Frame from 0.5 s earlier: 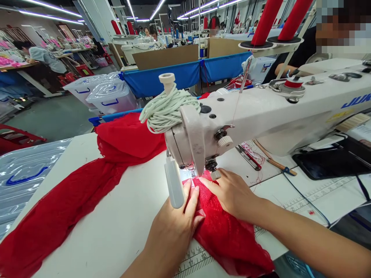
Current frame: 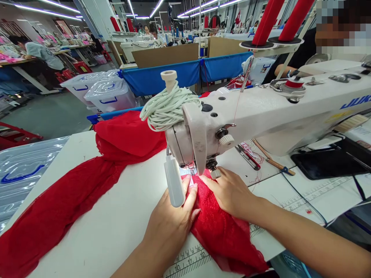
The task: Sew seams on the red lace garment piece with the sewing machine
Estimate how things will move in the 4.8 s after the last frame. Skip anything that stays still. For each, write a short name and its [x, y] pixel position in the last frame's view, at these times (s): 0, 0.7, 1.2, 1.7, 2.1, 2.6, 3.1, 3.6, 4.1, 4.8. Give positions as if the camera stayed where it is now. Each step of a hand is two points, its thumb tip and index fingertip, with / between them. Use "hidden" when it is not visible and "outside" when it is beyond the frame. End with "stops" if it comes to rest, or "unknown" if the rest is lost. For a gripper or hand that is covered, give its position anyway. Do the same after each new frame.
red lace garment piece: [221, 226] [222, 226] [221, 224] [220, 221] [219, 218] [220, 217] [220, 218] [221, 218] [220, 215] [217, 209]
left hand: [193, 206]/[194, 186] [191, 203]/[195, 185] [192, 204]/[195, 185] [197, 205]/[200, 186] [204, 213]/[196, 185] [205, 216]/[197, 185] [212, 228]/[201, 193] [217, 238]/[202, 195] [216, 233]/[201, 195] [212, 221]/[199, 190]
right hand: [216, 187]/[200, 180] [215, 185]/[201, 180] [216, 183]/[202, 178] [215, 181]/[207, 181] [214, 179]/[206, 178] [216, 178]/[204, 176] [215, 186]/[211, 193] [214, 184]/[215, 193] [215, 182]/[211, 189] [213, 179]/[207, 184]

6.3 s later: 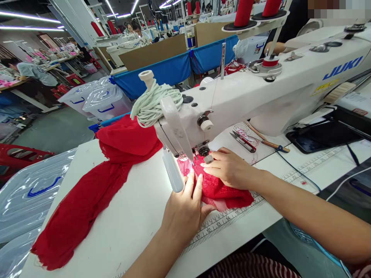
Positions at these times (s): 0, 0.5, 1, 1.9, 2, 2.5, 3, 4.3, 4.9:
red lace garment piece: [213, 187] [212, 186] [208, 188] [210, 188] [209, 187] [210, 187] [209, 183] [207, 181] [207, 176]
left hand: [218, 207]/[201, 178] [213, 202]/[201, 181] [207, 201]/[198, 181] [208, 204]/[199, 182] [209, 205]/[200, 181] [210, 206]/[201, 179] [208, 200]/[201, 174] [209, 202]/[199, 176] [206, 199]/[202, 191]

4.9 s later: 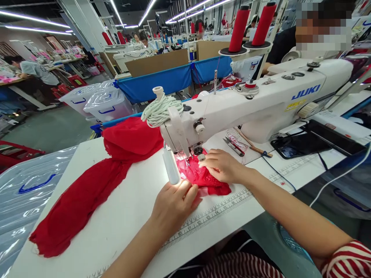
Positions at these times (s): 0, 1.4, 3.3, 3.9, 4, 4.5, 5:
red lace garment piece: [200, 175] [195, 175] [197, 163] [198, 174] stops
left hand: [199, 194]/[195, 188] [196, 195]/[194, 202] [189, 174]/[183, 181] [181, 182]/[190, 184] [181, 182]/[190, 184] [207, 205]/[194, 178] [209, 206]/[193, 179]
right hand: [209, 167]/[202, 171] [206, 192]/[196, 177] [220, 150]/[209, 154] [211, 168]/[208, 172] [212, 168]/[209, 174] [204, 170]/[209, 177] [205, 168]/[211, 175]

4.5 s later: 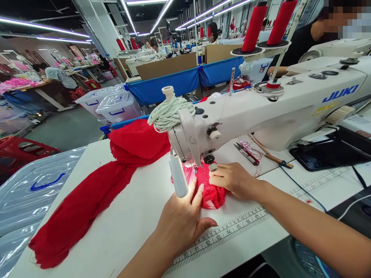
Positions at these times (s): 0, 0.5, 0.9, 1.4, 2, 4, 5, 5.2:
red lace garment piece: [206, 187] [206, 186] [206, 185] [205, 183] [205, 183] [201, 176] [202, 176] [204, 178]
left hand: [219, 223]/[202, 188] [220, 224]/[202, 188] [219, 220]/[201, 187] [214, 213]/[199, 182] [213, 215]/[201, 186] [203, 182]/[194, 191] [198, 184]/[196, 190] [196, 189]/[200, 194]
right hand: [214, 179]/[220, 187] [215, 176]/[222, 185] [216, 176]/[220, 184] [217, 180]/[212, 180] [218, 178]/[219, 184] [211, 173]/[215, 179] [217, 178]/[213, 179] [223, 181]/[219, 186]

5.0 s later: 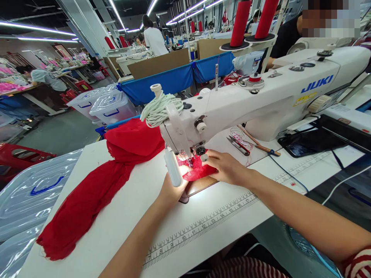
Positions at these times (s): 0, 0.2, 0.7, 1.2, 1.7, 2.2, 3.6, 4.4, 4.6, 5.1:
left hand: [192, 176]/[191, 182] [191, 181]/[195, 185] [206, 202]/[198, 185] [210, 205]/[199, 183] [211, 205]/[198, 183] [208, 202]/[197, 179] [206, 201]/[194, 178] [204, 196]/[194, 176] [197, 186]/[193, 175] [194, 176]/[191, 181]
right hand: [210, 170]/[206, 171] [215, 172]/[211, 177] [218, 174]/[212, 178] [218, 172]/[213, 176] [219, 171]/[213, 175] [218, 169]/[211, 173] [214, 170]/[209, 174] [212, 168]/[208, 173] [205, 175]/[206, 173] [202, 164]/[210, 171]

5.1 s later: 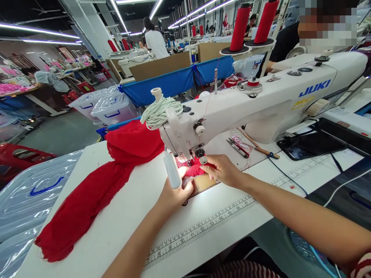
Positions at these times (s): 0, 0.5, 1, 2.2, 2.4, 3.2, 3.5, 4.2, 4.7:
red lace garment piece: [193, 168] [194, 170] [193, 170] [193, 177] stops
left hand: [193, 178]/[191, 182] [192, 169]/[183, 184] [197, 179]/[193, 183] [208, 204]/[196, 185] [209, 207]/[196, 185] [209, 208]/[198, 179] [208, 206]/[198, 178] [208, 204]/[195, 177] [210, 209]/[196, 182]
right hand: [201, 166]/[209, 173] [205, 167]/[202, 168] [199, 173]/[203, 174] [209, 182]/[206, 183] [210, 181]/[207, 183] [212, 177]/[210, 180] [211, 177]/[209, 180] [212, 174]/[199, 176] [214, 175]/[203, 177]

